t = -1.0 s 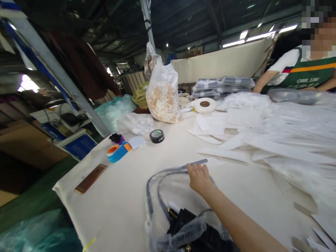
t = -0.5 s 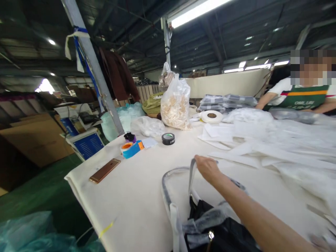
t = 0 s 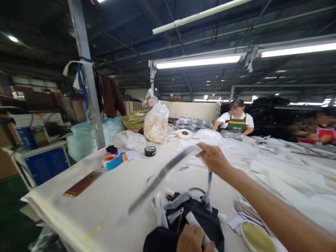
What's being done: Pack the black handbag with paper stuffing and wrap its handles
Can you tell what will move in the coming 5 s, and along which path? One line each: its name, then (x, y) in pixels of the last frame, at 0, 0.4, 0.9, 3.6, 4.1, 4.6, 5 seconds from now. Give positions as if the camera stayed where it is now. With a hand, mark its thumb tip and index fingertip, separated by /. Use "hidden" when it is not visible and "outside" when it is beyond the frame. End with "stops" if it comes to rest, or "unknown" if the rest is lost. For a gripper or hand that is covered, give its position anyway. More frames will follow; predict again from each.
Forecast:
paper-wrapped bag strap: (181, 157) (204, 169) (208, 113) (261, 129) (256, 121) (252, 126) (254, 123)
left hand: (212, 244)/(206, 241) outside/(187, 191) (222, 191)/(213, 171) (222, 184)/(219, 185) (226, 186)/(224, 175) (245, 154)/(240, 158) (254, 139)/(245, 142)
right hand: (200, 152)/(195, 154) (215, 166)/(206, 161) (221, 119)/(214, 117) unknown

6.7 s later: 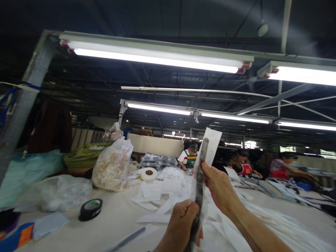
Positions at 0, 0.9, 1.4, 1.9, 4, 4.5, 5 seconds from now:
paper-wrapped bag strap: (200, 193) (199, 182) (208, 170) (201, 154) hidden hidden outside
left hand: (201, 201)/(201, 219) (187, 236)/(185, 243) (181, 245)/(176, 246) outside/(164, 245) unknown
right hand: (200, 163)/(199, 171) (206, 151)/(214, 158) unknown

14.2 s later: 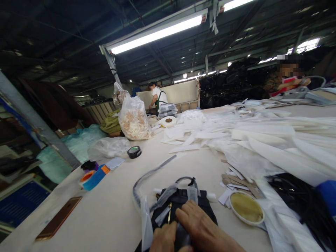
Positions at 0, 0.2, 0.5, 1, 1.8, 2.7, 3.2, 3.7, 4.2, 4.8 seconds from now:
black handbag: (178, 218) (178, 218) (178, 218) (178, 218) (178, 218) (178, 218) (178, 218) (178, 218) (178, 218) (179, 245)
paper-wrapped bag strap: (183, 232) (183, 228) (182, 213) (180, 208) (189, 205) (190, 214) (184, 205) (183, 204) (186, 204) (186, 197)
right hand: (183, 223)/(180, 228) (184, 220)/(179, 225) (184, 211)/(179, 211) (186, 210)/(177, 207) (186, 202)/(186, 203) (193, 211)/(186, 210) (194, 218)/(193, 225) (193, 223)/(192, 225) (201, 219)/(212, 224) (219, 231)/(216, 224)

